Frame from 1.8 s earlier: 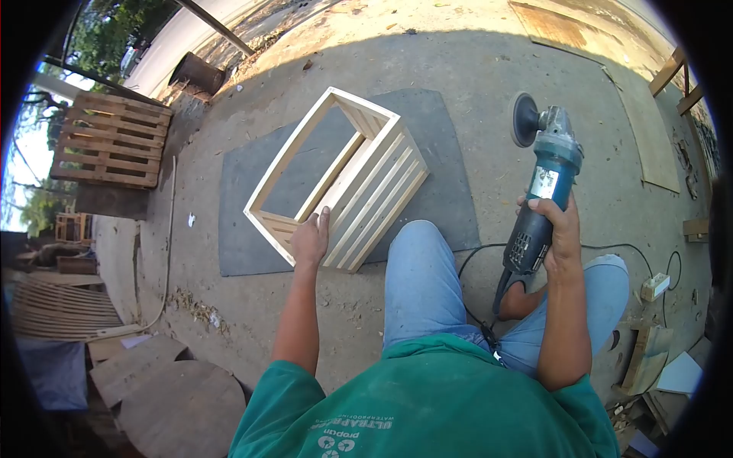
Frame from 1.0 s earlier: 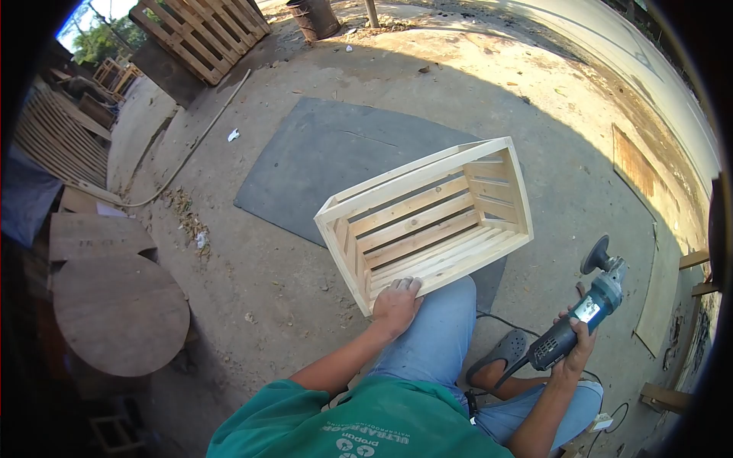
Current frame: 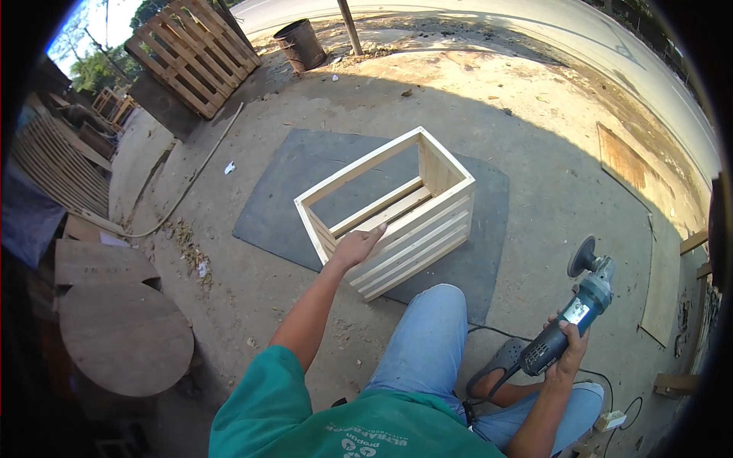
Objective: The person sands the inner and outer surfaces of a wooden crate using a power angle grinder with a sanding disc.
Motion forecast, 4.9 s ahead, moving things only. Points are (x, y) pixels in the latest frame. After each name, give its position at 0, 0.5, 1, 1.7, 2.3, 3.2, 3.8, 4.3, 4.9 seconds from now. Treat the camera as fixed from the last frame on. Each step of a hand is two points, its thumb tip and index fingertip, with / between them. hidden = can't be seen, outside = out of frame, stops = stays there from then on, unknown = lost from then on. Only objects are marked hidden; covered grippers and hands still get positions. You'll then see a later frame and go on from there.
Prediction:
slatted wooden crate: (387, 212) (393, 209) (390, 174) (438, 194) (437, 208) stops
teal angle grinder with sanding disc: (576, 311) (586, 332) (587, 323) (577, 318) (517, 313) (440, 235) (426, 241) (475, 239) (476, 248)
left hand: (386, 227)/(372, 239) (320, 166)/(341, 179) (369, 107)/(366, 114) (500, 210)/(492, 198) (372, 188)/(348, 168) stops
right hand: (564, 322)/(575, 306) (576, 343)/(586, 328) (578, 330)/(590, 315) (567, 326)/(579, 313) (505, 325)/(519, 310) (437, 250)/(446, 231) (422, 256)/(434, 237) (466, 251)/(482, 236) (465, 262)/(480, 254)

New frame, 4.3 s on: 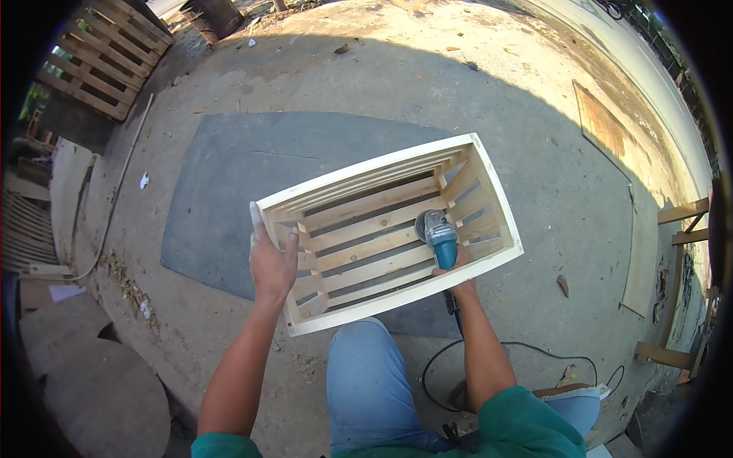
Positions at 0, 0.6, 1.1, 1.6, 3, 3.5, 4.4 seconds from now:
teal angle grinder with sanding disc: (446, 253) (448, 266) (455, 264) (420, 274) (380, 260) (397, 232) (416, 297)
left hand: (291, 233)/(249, 205) (290, 232)/(249, 203) (289, 232)/(248, 204) (291, 230)/(249, 205) (282, 228)/(244, 210) (285, 228)/(246, 211) (275, 241)/(243, 213)
right hand: (434, 273)/(453, 246) (435, 288)/(452, 271) (442, 279)/(460, 262) (414, 301)/(433, 275) (378, 285)/(390, 258) (397, 257)/(406, 230) (410, 321)/(424, 289)

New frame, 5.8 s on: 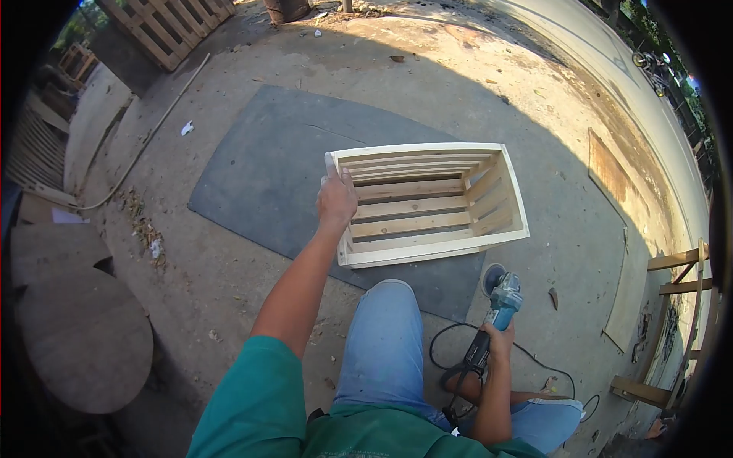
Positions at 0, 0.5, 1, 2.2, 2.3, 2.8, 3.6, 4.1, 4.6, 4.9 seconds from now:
teal angle grinder with sanding disc: (499, 315) (438, 251) (433, 220) (470, 197) (474, 197) (461, 201) (388, 207) (383, 207) (428, 224) (407, 217)
right hand: (484, 326)/(497, 312) (431, 275)/(432, 255) (425, 246)/(435, 211) (464, 218)/(466, 202) (467, 217)/(470, 203) (454, 221)/(459, 200) (387, 235)/(390, 200) (384, 234)/(388, 197) (421, 247)/(433, 217) (405, 241)/(410, 211)

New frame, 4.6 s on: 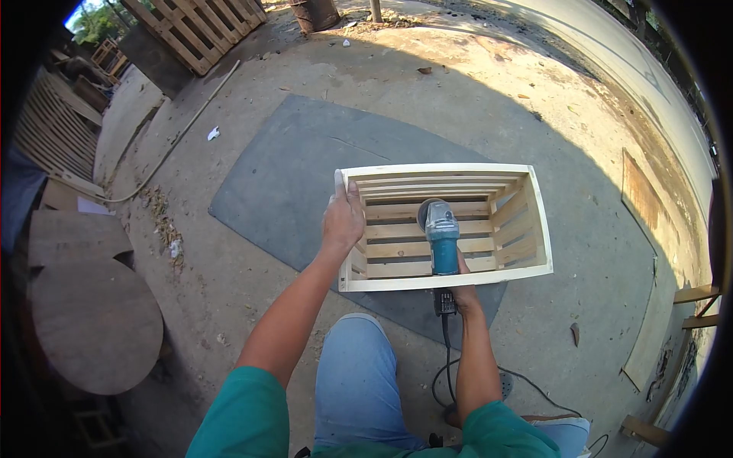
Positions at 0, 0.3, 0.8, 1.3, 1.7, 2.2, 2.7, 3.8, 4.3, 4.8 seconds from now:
slatted wooden crate: (444, 224) (445, 225) (447, 227) (449, 227) (446, 227) (443, 231) (446, 236) (478, 235) (510, 184) (481, 188)
teal angle grinder with sanding disc: (443, 252) (421, 242) (448, 229) (488, 228) (431, 231) (453, 321) (555, 388) (649, 381) (650, 360) (644, 356)
left hand: (353, 184)/(335, 174) (353, 183)/(335, 173) (354, 183)/(335, 174) (355, 182)/(335, 173) (352, 183)/(335, 174) (349, 183)/(335, 175) (354, 199)/(335, 175) (515, 230)/(501, 219) (463, 125)/(447, 130) (412, 236)/(407, 216)
right hand: (433, 276)/(450, 243) (416, 269)/(426, 236) (441, 252)/(451, 224) (479, 244)/(486, 229) (424, 254)/(435, 227) (442, 339)/(456, 310) (538, 402)/(551, 383) (648, 385)/(645, 372) (648, 365)/(640, 355) (645, 364)/(637, 343)

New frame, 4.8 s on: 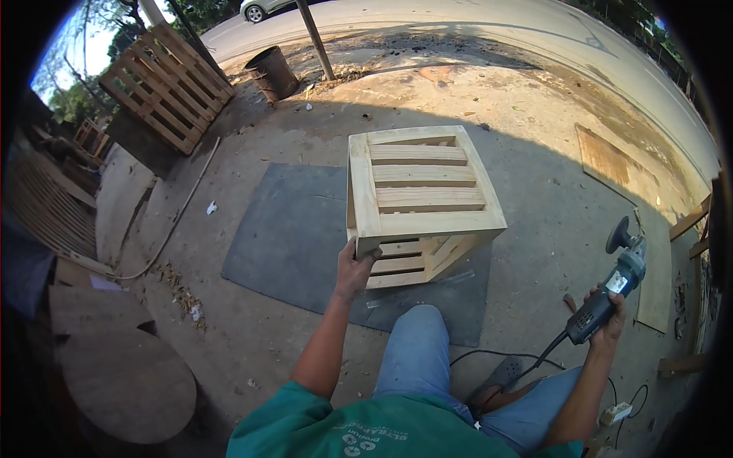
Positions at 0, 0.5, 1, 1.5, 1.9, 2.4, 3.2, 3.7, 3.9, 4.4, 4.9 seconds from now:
slatted wooden crate: (419, 206) (395, 231) (378, 280) (366, 288) (367, 293) (369, 281) (468, 224) (449, 182) (433, 190) (391, 203) (378, 203)
teal angle grinder with sanding disc: (612, 289) (588, 313) (584, 318) (508, 289) (348, 338) (512, 294) (544, 226) (548, 222) (552, 222) (571, 192) (385, 165)
left hand: (379, 252)/(373, 240) (383, 280)/(375, 267) (346, 348)/(347, 338) (341, 363)/(341, 349) (346, 369)/(336, 350) (334, 332)/(318, 320) (440, 197)/(429, 189) (410, 174)/(402, 166) (389, 208)/(372, 191) (346, 243)/(336, 230) (345, 248)/(331, 237)
right hand: (612, 294)/(602, 281) (586, 321)/(578, 303) (579, 324)/(572, 310) (498, 331)/(509, 262) (366, 372)/(343, 306) (496, 321)/(511, 271) (537, 224)/(545, 217) (543, 219)/(547, 215) (548, 220)/(552, 217) (561, 201)/(569, 187) (396, 196)/(390, 144)

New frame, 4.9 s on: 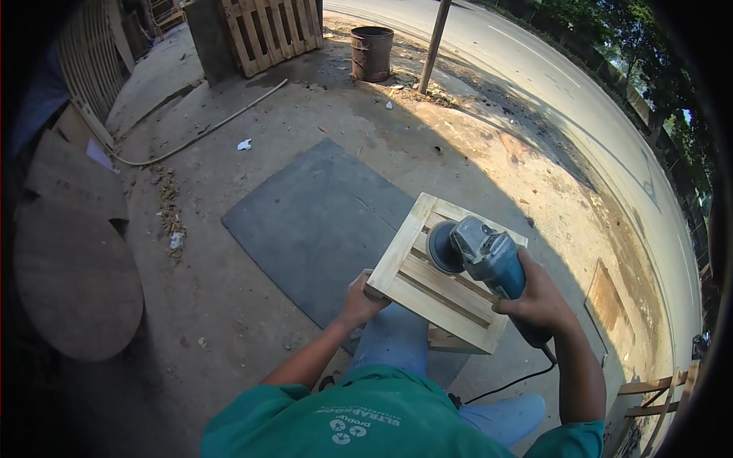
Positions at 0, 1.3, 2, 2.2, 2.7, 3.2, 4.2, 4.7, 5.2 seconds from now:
slatted wooden crate: (447, 273) (440, 259) (450, 272) (449, 274) (446, 269) stops
teal angle grinder with sanding disc: (499, 269) (529, 248) (557, 312) (552, 338) (498, 316) (475, 291) (453, 278) (470, 289) (497, 318)
left hand: (394, 297)/(384, 276) (437, 293)/(433, 266) (407, 263)/(404, 267) (398, 254)/(385, 242) (492, 338)/(487, 339) (489, 297)/(495, 309) (469, 285)/(477, 293) (485, 297)/(491, 301) (514, 329)/(515, 338)
right hand: (499, 308)/(510, 249) (520, 274)/(531, 235) (547, 336)/(565, 294) (543, 360)/(560, 322) (498, 346)/(514, 299) (480, 323)/(487, 274) (465, 309)/(464, 260) (480, 320)/(480, 272) (500, 350)/(510, 307)

